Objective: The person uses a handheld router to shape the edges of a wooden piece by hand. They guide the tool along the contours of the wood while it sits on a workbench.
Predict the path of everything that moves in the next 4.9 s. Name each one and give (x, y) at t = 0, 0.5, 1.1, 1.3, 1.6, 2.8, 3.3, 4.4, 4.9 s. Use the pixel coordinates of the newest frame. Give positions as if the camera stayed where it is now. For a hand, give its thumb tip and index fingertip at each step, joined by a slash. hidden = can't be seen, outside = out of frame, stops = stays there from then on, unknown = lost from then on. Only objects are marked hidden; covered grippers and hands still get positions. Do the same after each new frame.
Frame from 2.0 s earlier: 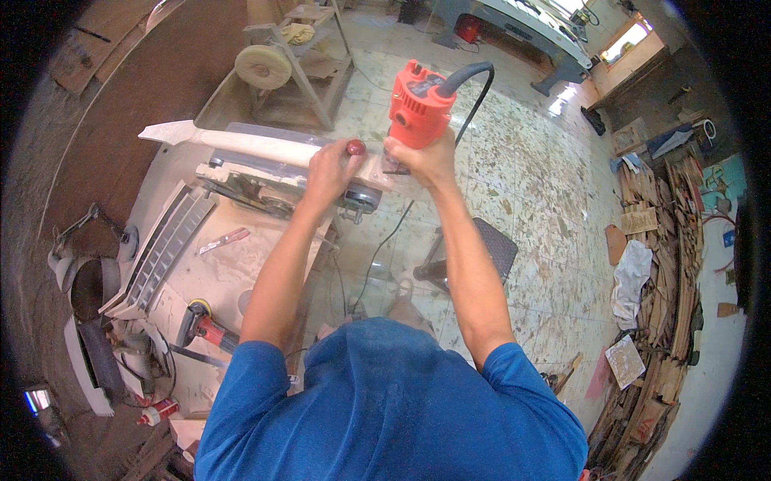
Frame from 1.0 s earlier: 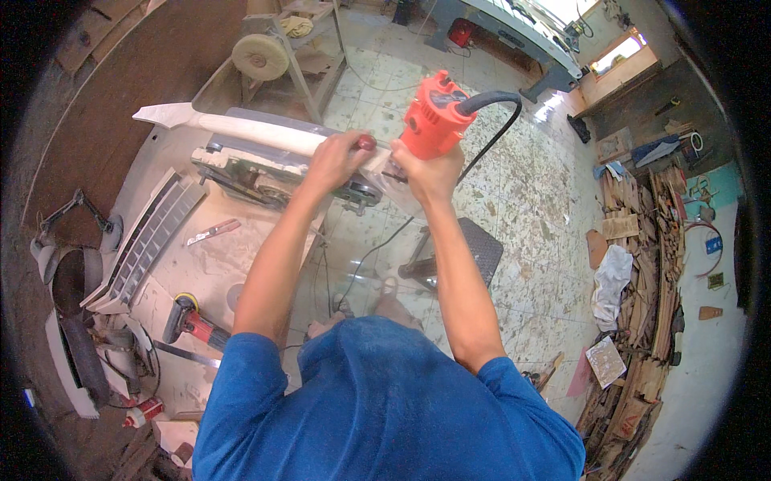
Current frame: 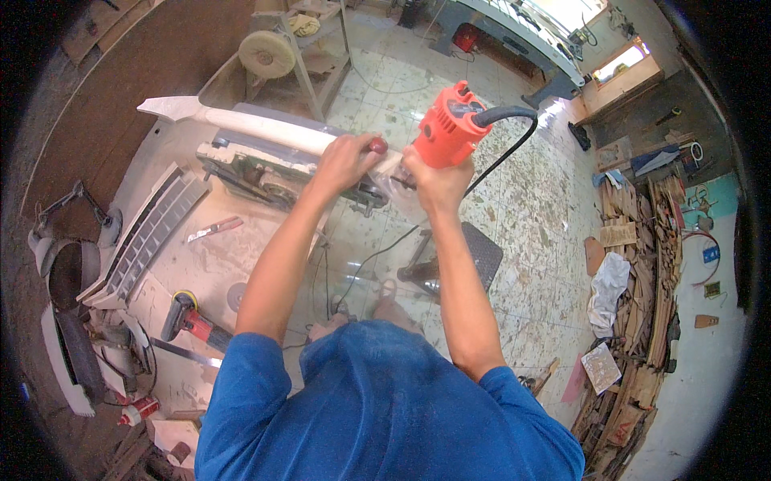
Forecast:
orange handheld router: (448, 132) (450, 125) (450, 118) (451, 116) (451, 112) (448, 108) (447, 116) (450, 129) (451, 129)
left hand: (381, 154)/(378, 140) (378, 153)/(374, 136) (377, 149)/(370, 131) (377, 148)/(369, 130) (377, 147)/(368, 128) (376, 148)/(368, 130) (377, 149)/(370, 131) stops
right hand: (406, 152)/(431, 133) (409, 148)/(427, 134) (412, 140)/(427, 129) (412, 139)/(427, 127) (414, 137)/(428, 122) (414, 133)/(427, 118) (411, 140)/(426, 124) (406, 153)/(426, 137) (408, 151)/(427, 138)

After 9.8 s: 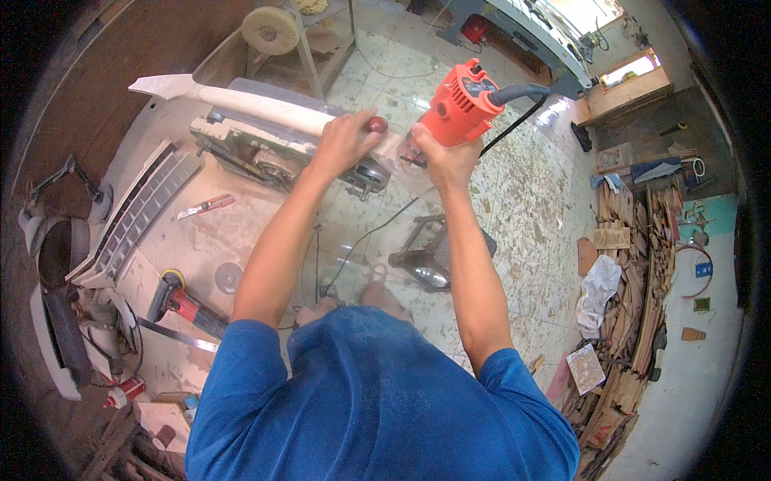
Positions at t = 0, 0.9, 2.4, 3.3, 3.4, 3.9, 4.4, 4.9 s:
orange handheld router: (459, 109) (460, 106) (461, 101) (461, 102) (461, 102) (462, 98) (460, 93) (459, 92)
right hand: (415, 129)/(433, 117) (415, 126)/(433, 114) (417, 120)/(436, 108) (418, 119)/(437, 110) (420, 118)/(438, 109) (422, 114)/(440, 102) stops

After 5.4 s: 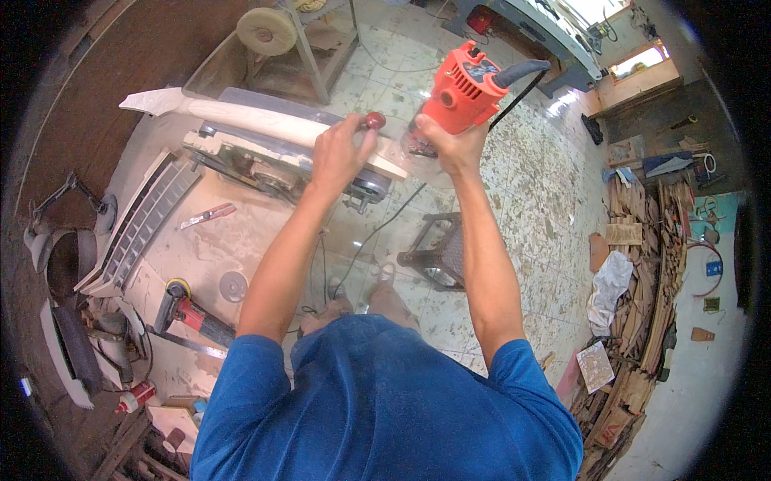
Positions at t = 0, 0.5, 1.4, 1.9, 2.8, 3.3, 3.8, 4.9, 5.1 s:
orange handheld router: (461, 94) (460, 92) (463, 95) (458, 102) (460, 118) (463, 123) (464, 123) (466, 119) (467, 116)
right hand: (420, 116)/(436, 104) (417, 115)/(435, 98) (419, 117)/(436, 104) (413, 124)/(433, 110) (411, 136)/(432, 125) (409, 142)/(434, 128) (409, 142)/(437, 126) (412, 141)/(435, 127) (413, 136)/(435, 125)

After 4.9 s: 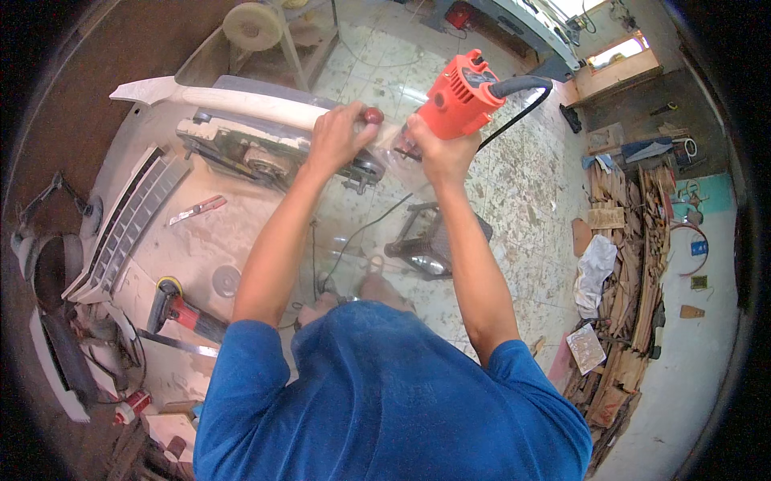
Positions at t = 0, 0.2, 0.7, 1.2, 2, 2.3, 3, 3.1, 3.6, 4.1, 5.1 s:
orange handheld router: (459, 102) (459, 99) (459, 93) (458, 91) (456, 101) (456, 104) (561, 125) (568, 142) (565, 164) (547, 161) (552, 173)
pale wooden guitar neck: (253, 103) (253, 104) (253, 103) (255, 104) (253, 103) (252, 105) (274, 108) (278, 107) (290, 106) (291, 99) (276, 97)
left hand: (377, 125)/(365, 115) (377, 123)/(365, 113) (375, 121)/(361, 111) (373, 121)/(361, 111) (373, 124)/(364, 117) (372, 128)/(362, 118) (351, 114)/(352, 105) (352, 122)/(350, 108) (337, 157)/(343, 117) (330, 144)/(335, 116) (359, 133)/(353, 110)
right hand: (410, 121)/(431, 109) (412, 117)/(431, 107) (413, 111)/(431, 102) (412, 112)/(428, 101) (409, 121)/(426, 110) (408, 124)/(427, 112) (529, 112)/(535, 116) (540, 125)/(545, 130) (545, 149)/(549, 152) (532, 149)/(530, 152) (529, 162)/(530, 164)

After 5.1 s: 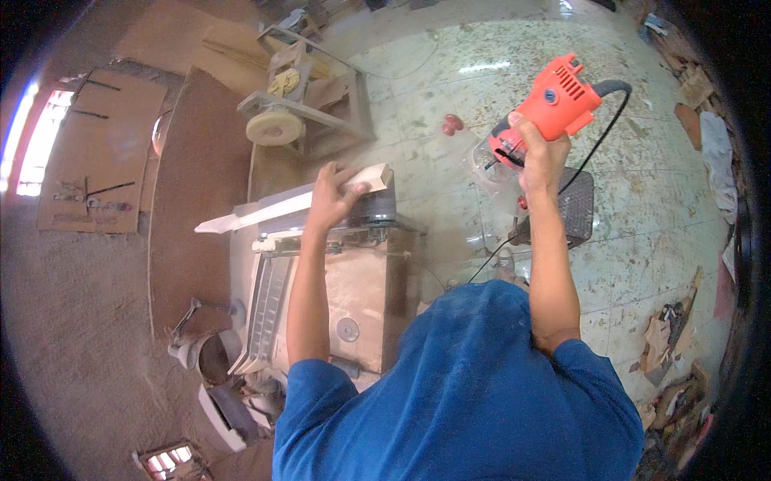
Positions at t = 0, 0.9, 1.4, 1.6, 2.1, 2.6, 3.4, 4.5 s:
orange handheld router: (552, 106) (378, 116) (379, 112) stops
left hand: (366, 188)/(356, 169) (373, 171)/(361, 158) (367, 167)/(359, 161) stops
right hand: (513, 114)/(522, 112) (361, 156)/(363, 128) (363, 160)/(365, 128) (362, 158)/(366, 133) (363, 160)/(366, 131) (361, 158)/(366, 128) (362, 162)/(366, 135) (361, 158)/(367, 128)

